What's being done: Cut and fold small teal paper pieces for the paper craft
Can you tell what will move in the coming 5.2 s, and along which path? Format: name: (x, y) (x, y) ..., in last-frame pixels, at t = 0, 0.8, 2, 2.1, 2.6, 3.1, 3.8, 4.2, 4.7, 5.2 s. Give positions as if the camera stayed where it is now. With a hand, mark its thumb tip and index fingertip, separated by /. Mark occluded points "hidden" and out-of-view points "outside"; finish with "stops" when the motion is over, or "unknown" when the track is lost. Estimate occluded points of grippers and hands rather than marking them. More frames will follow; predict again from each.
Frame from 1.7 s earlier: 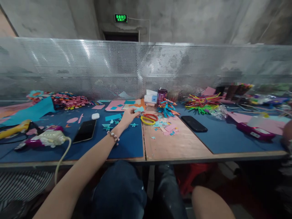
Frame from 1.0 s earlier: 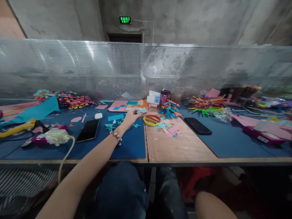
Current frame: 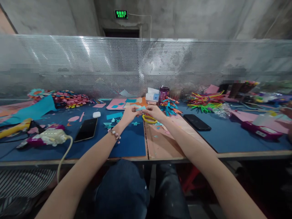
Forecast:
left hand: (143, 111)/(141, 110) (141, 108)/(143, 111) (138, 106)/(139, 110) (139, 106)/(140, 110) (141, 109)/(140, 110) (141, 110)/(141, 109) (141, 111)/(138, 105) stops

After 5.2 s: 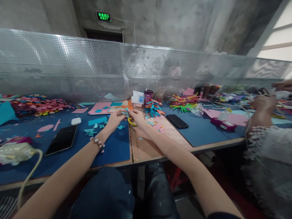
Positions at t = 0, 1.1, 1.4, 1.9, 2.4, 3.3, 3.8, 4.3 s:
left hand: (127, 115)/(128, 112) (126, 115)/(124, 107) (127, 114)/(123, 108) (128, 115)/(125, 110) (127, 115)/(127, 112) stops

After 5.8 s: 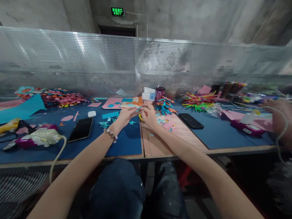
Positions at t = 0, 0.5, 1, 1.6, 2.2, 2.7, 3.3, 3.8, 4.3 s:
left hand: (138, 109)/(139, 108) (140, 111)/(140, 108) (140, 112)/(140, 109) (140, 113)/(139, 105) (140, 115)/(140, 112) (140, 115)/(139, 114) (141, 115)/(139, 114) (139, 112)/(138, 112) (140, 111)/(139, 110)

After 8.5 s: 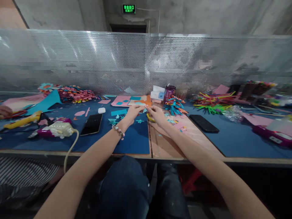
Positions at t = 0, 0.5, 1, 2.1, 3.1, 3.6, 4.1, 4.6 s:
left hand: (146, 107)/(145, 110) (146, 108)/(145, 109) (147, 109)/(146, 111) (148, 112)/(149, 113) (147, 112)/(146, 111) (148, 110)/(148, 110) stops

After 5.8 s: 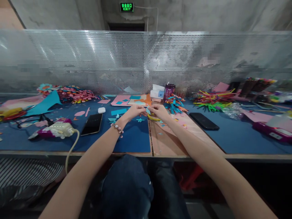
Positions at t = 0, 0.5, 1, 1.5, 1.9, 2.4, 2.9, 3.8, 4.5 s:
small light teal paper piece: (148, 111) (147, 110) (144, 108) (144, 108) (146, 109) (146, 106) stops
right hand: (149, 108)/(150, 111) (149, 107)/(150, 106) (146, 111)/(145, 110) (146, 110)/(146, 108) (146, 108)/(147, 108) (147, 106)/(149, 106) (148, 106)/(149, 105) (147, 106)/(149, 104) (147, 107)/(147, 107)

